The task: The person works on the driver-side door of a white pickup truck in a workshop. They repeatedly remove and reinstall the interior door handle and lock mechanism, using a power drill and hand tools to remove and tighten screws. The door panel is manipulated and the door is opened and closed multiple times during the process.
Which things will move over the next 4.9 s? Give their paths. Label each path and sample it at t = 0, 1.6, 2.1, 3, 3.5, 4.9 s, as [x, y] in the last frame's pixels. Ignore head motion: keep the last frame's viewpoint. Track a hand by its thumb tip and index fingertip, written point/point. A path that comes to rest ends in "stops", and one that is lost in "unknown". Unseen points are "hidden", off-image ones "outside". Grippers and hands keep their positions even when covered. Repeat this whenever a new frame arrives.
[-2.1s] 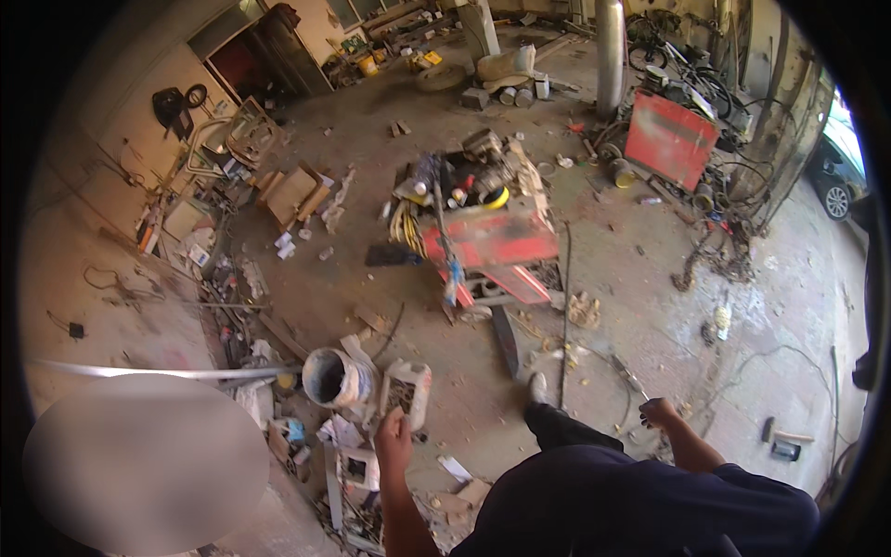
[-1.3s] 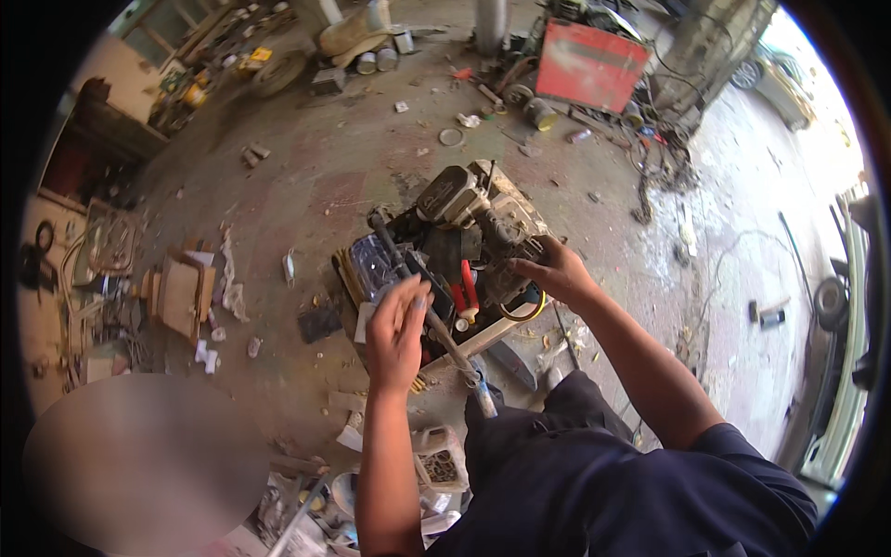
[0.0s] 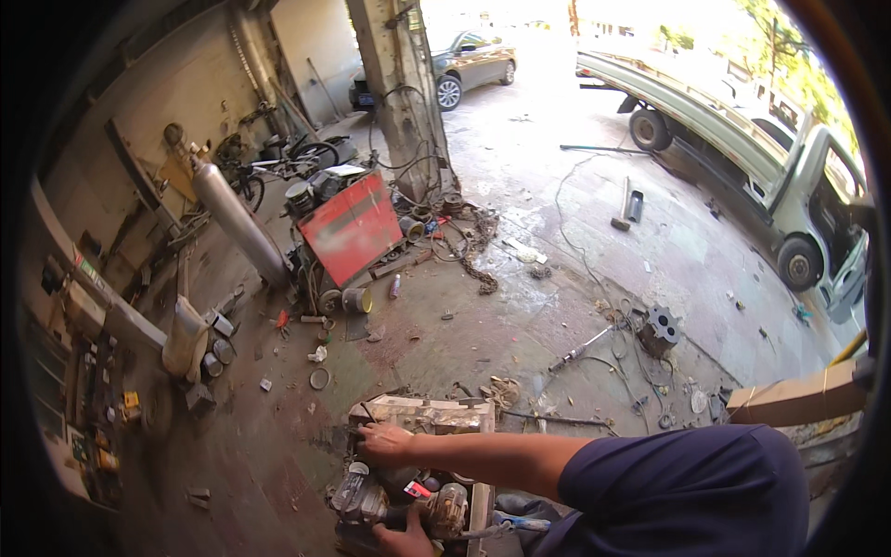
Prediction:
small metal wrench: hidden [704, 295] [723, 256] [742, 206] hidden [833, 251]
left hand: [412, 508]/[385, 521] [705, 299]/[695, 296] [724, 256]/[715, 254] [746, 206]/[740, 206] [757, 217]/[753, 221] [833, 249]/[832, 252]
right hand: [370, 455]/[367, 449] [729, 461]/[730, 462] [754, 373]/[750, 372] [784, 314]/[784, 316] [797, 288]/[796, 290] [853, 247]/[853, 248]

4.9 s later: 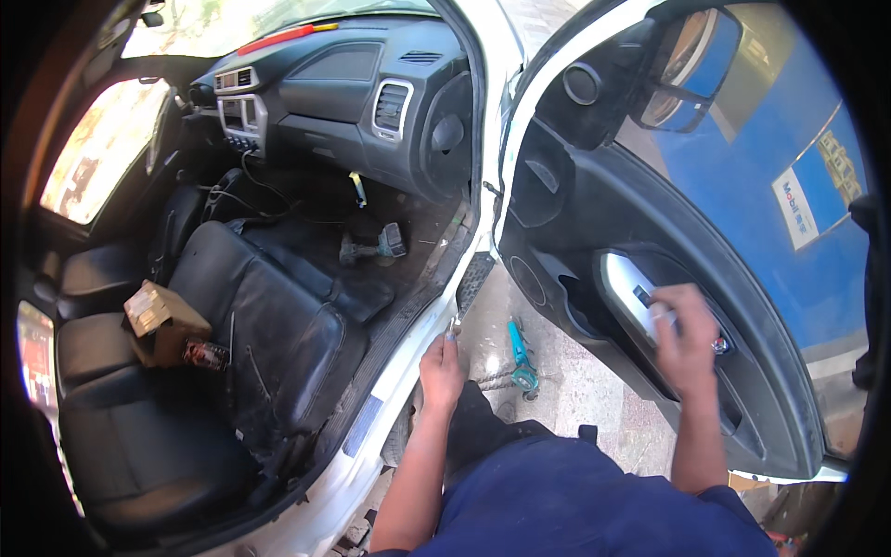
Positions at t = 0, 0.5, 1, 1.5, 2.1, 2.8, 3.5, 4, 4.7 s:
white truck door: [682, 251] [650, 234] [669, 235] [661, 229] [652, 222] [655, 225] stops
small metal wrench: [454, 329] [484, 244] hidden hidden hidden hidden hidden hidden hidden
left hand: [450, 337]/[459, 337] [488, 242]/[492, 243] [506, 215]/[510, 210] [511, 215]/[515, 215] [507, 224]/[506, 227] [497, 218]/[496, 218] [511, 233]/[511, 235] [508, 233]/[507, 233] [500, 241]/[503, 235]
right hand: [659, 312]/[656, 301] [724, 248]/[727, 241] [732, 253]/[738, 247] [727, 253]/[731, 247] [716, 252]/[719, 242] [719, 253]/[721, 242] [725, 255]/[728, 248] stops

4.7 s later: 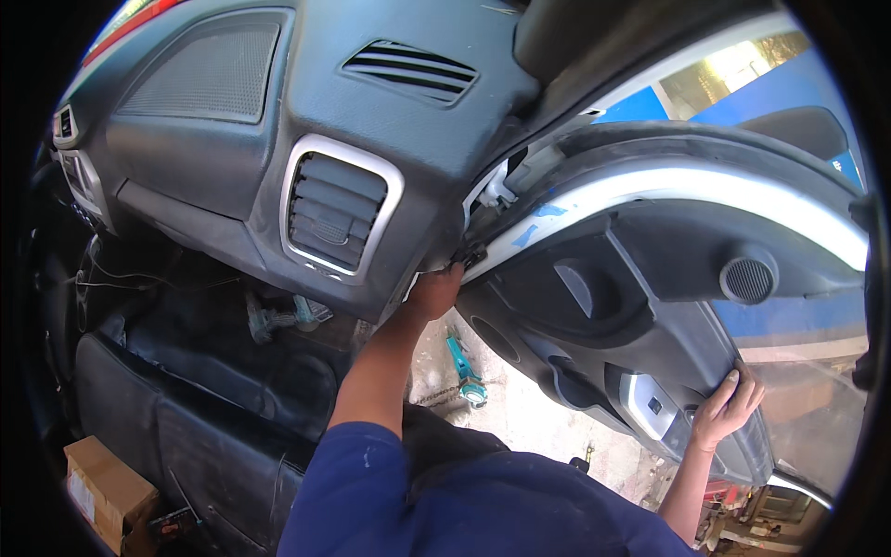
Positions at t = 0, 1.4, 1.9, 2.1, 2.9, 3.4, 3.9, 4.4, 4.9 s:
white truck door: [678, 327] [679, 329] [679, 324] [684, 326] [695, 331] stops
left hand: [450, 280]/[452, 274] [451, 281]/[451, 275] [461, 262]/[456, 256] [468, 249]/[460, 237] [474, 245]/[457, 233] [474, 241]/[463, 241] [468, 252]/[466, 251] stops

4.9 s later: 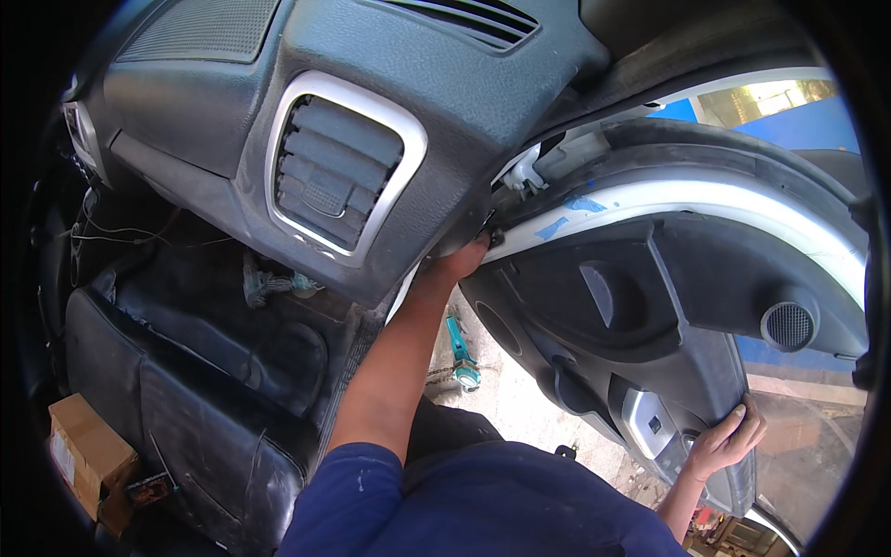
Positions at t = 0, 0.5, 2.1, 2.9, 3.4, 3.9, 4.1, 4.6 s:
white truck door: [704, 358] [703, 359] [711, 347] stops
small metal wrench: [487, 224] hidden hidden hidden [490, 233] [492, 223] [490, 222] [512, 215]
left hand: [479, 229]/[475, 231] [479, 232]/[476, 232] [500, 221]/[496, 207] [496, 232]/[492, 217] [487, 241]/[489, 223] [483, 234]/[489, 218] [489, 220]/[490, 206] [500, 228]/[501, 217]

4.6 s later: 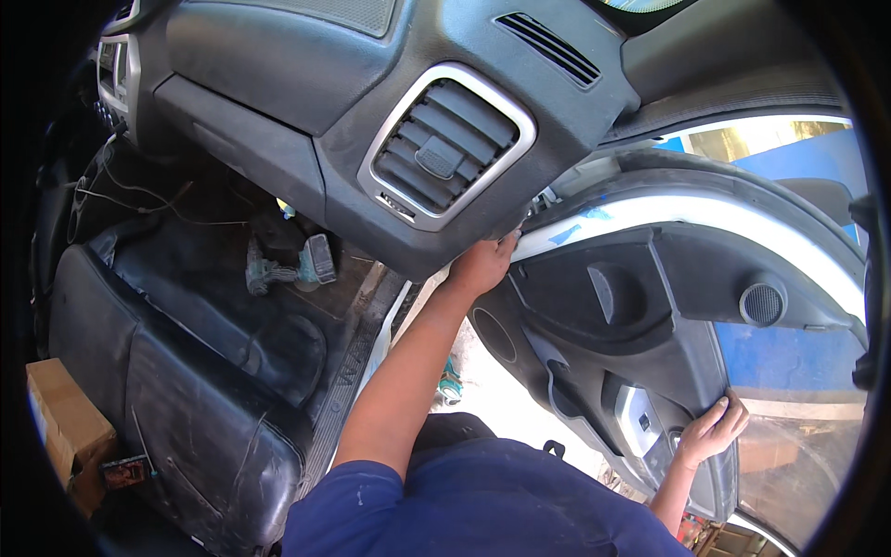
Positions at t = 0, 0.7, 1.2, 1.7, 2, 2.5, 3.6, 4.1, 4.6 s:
white truck door: [689, 348] [688, 348] [686, 345] [695, 350] [696, 350] [696, 350] [700, 392] [666, 321] [673, 309]
small metal wrench: [518, 228] [511, 234] [515, 234] [576, 180] [564, 182] [568, 192] [390, 369] [334, 501] [321, 530]
left hand: [507, 240]/[508, 230] [506, 245]/[512, 220] [502, 248]/[513, 223] [579, 196]/[584, 178] [570, 199]/[575, 186] [574, 201]/[578, 190] [393, 386]/[397, 369] [340, 496]/[341, 495] [328, 526]/[325, 525]
right hand: [727, 401]/[731, 392] [726, 402]/[731, 391] [723, 402]/[728, 391] [719, 405]/[724, 392] [718, 407]/[723, 394] [719, 405]/[725, 393] [701, 470]/[714, 455] [753, 509]/[749, 512] [753, 505]/[754, 493]

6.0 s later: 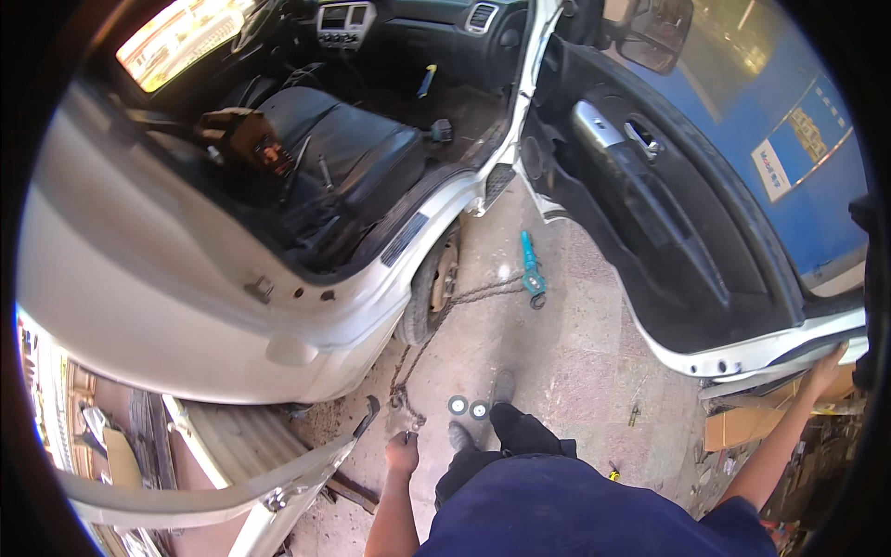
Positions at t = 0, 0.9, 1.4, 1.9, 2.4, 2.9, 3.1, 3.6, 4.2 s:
white truck door: [685, 153] [594, 181] [347, 160] [347, 160] [372, 176] [622, 188] [659, 164] [688, 159] [644, 168]
small metal wrench: [405, 437] [391, 474] [395, 529] [414, 543] [433, 555] [411, 523] [382, 490] [388, 500] [400, 482]
left hand: [414, 433]/[411, 441] [397, 470]/[397, 475] [399, 524]/[403, 529] [454, 536]/[455, 538] [434, 548]/[437, 551] [419, 519]/[417, 522] [388, 487]/[387, 492] [395, 496]/[393, 500] [407, 480]/[406, 485]
right hand: [835, 343]/[837, 344] [679, 475]/[658, 429] [368, 383]/[370, 381] [299, 343]/[325, 313] [338, 348]/[349, 326] [591, 425]/[592, 408] [660, 422]/[671, 392] [716, 371]/[731, 348] [609, 447]/[630, 414]

